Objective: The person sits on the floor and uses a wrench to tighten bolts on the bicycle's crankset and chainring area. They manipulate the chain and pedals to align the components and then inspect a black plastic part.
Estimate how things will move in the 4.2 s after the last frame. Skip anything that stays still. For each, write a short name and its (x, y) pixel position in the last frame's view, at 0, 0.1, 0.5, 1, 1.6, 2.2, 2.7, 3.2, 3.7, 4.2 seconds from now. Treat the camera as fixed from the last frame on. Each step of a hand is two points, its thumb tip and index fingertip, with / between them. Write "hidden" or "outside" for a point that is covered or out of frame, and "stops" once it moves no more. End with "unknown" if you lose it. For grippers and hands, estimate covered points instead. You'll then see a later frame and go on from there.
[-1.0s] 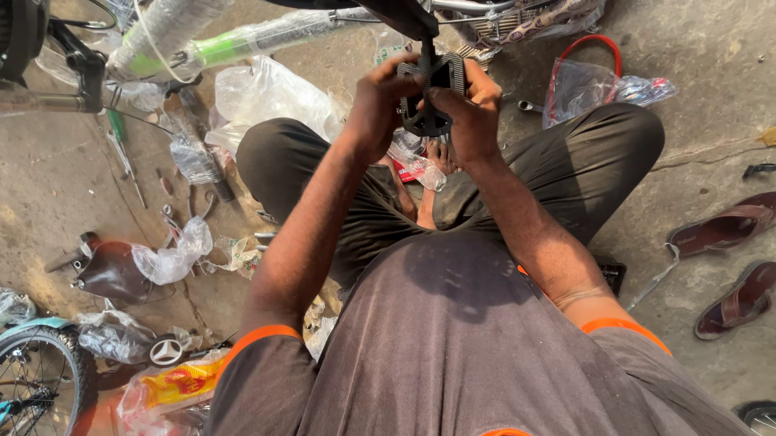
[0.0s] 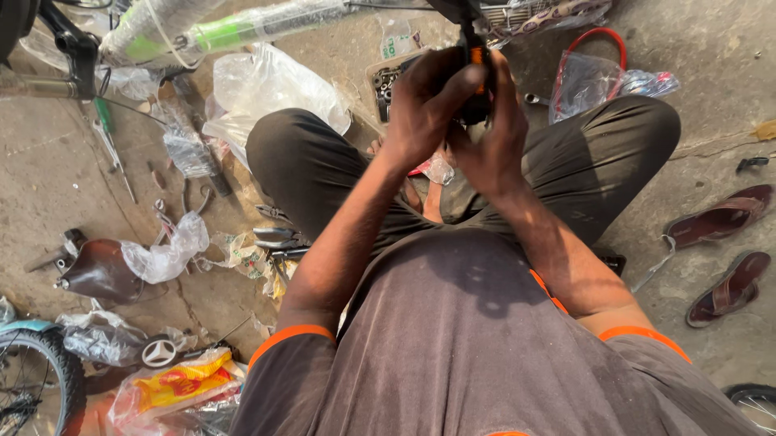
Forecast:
black plastic bicycle pedal: (473, 82) (480, 79) (485, 80) (480, 82) (484, 80) (486, 79) (491, 74) (477, 70) stops
left hand: (468, 72)/(463, 59) (446, 66)/(451, 53) (445, 42)/(464, 42) (459, 38)/(481, 38) (467, 35)/(488, 41) (482, 26)/(480, 38) (490, 25)/(488, 31) (475, 19)/(478, 28) stops
right hand: (460, 115)/(489, 65) (454, 109)/(479, 67) (479, 108)/(476, 85) (473, 114)/(479, 87) (478, 106)/(473, 88) (480, 101)/(478, 86) (480, 95)/(478, 65) (476, 89)/(475, 62) (472, 90)/(475, 69) (465, 89)/(475, 71)

